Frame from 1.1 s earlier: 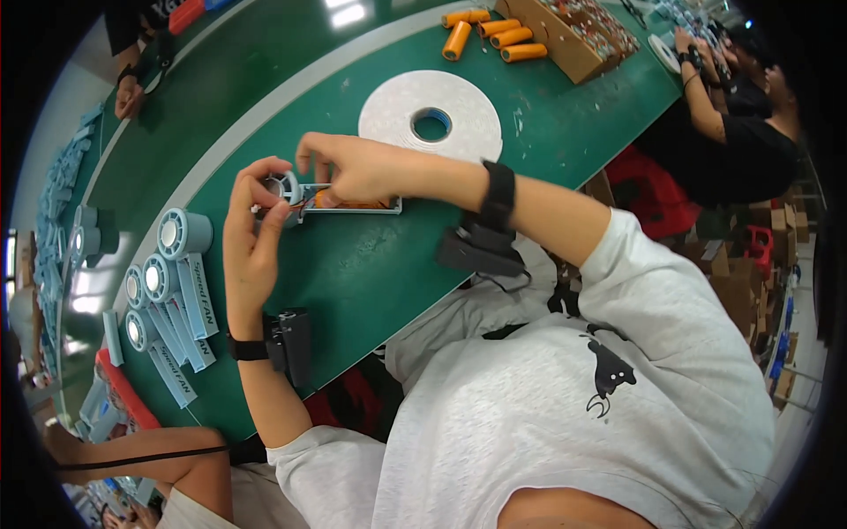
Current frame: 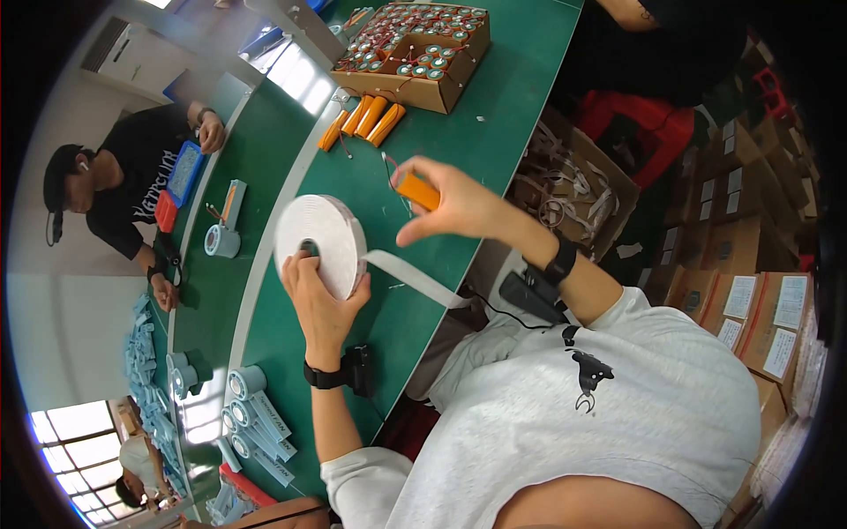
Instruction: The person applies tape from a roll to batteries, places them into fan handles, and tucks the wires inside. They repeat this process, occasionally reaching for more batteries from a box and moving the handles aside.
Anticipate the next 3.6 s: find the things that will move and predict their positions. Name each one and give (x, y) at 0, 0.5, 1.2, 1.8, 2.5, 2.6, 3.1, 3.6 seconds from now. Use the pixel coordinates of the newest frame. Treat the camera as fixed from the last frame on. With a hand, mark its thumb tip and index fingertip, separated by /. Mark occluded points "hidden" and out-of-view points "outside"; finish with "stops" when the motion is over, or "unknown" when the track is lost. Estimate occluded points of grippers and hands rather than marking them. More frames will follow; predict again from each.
white tape roll: (319, 247) (217, 307) (247, 290) (264, 284) (350, 244) stops
light blue fan body: (258, 401) (258, 401) (258, 401) (258, 401) (253, 391) (271, 398) (328, 338) (327, 346)
orange battery: (418, 192) (379, 286) (329, 245) (245, 252) (373, 123) (369, 173) (293, 354) (308, 379)
left hand: (370, 286)/(318, 246) (266, 293)/(215, 307) (299, 292)/(237, 302) (321, 295)/(260, 292) (256, 386)/(225, 365) (261, 391)/(233, 372) (311, 376)/(293, 364) (296, 372)/(285, 378)
right hand: (399, 232)/(390, 201) (360, 316)/(361, 287) (304, 227)/(306, 251) (245, 255)/(248, 252) (382, 96)/(357, 80) (368, 152)/(342, 125) (315, 343)/(282, 325) (331, 370)/(308, 367)

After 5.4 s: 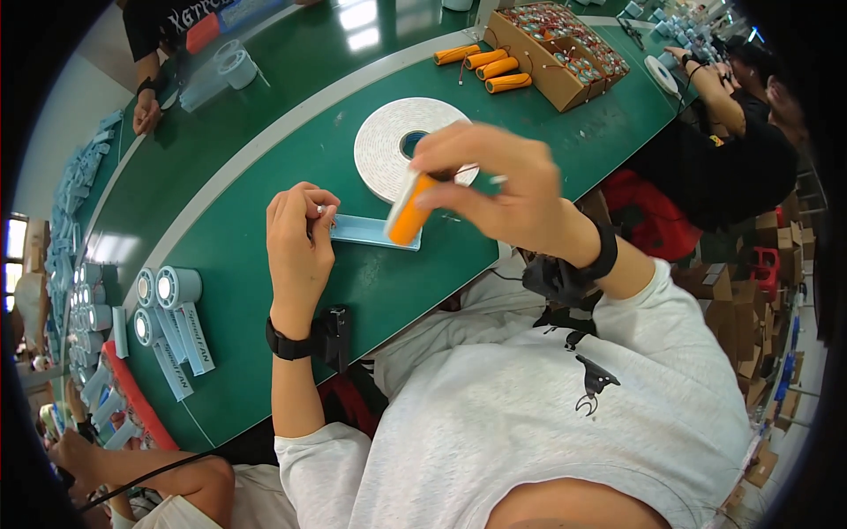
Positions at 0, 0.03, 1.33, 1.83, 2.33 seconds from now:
light blue fan body: (357, 230) (356, 230) (354, 212) outside outside
orange battery: (414, 208) (418, 201) (374, 216) outside outside
light blue fan body: (234, 71) (234, 71) (234, 71) (329, 12) outside
left hand: (326, 210)/(315, 213) (326, 210)/(316, 213) (343, 221)/(325, 180) outside (336, 21)/outside
right hand: (410, 220)/(409, 195) (415, 213)/(414, 187) (366, 216)/(345, 191) (590, 107)/(591, 104) (552, 76)/(549, 64)

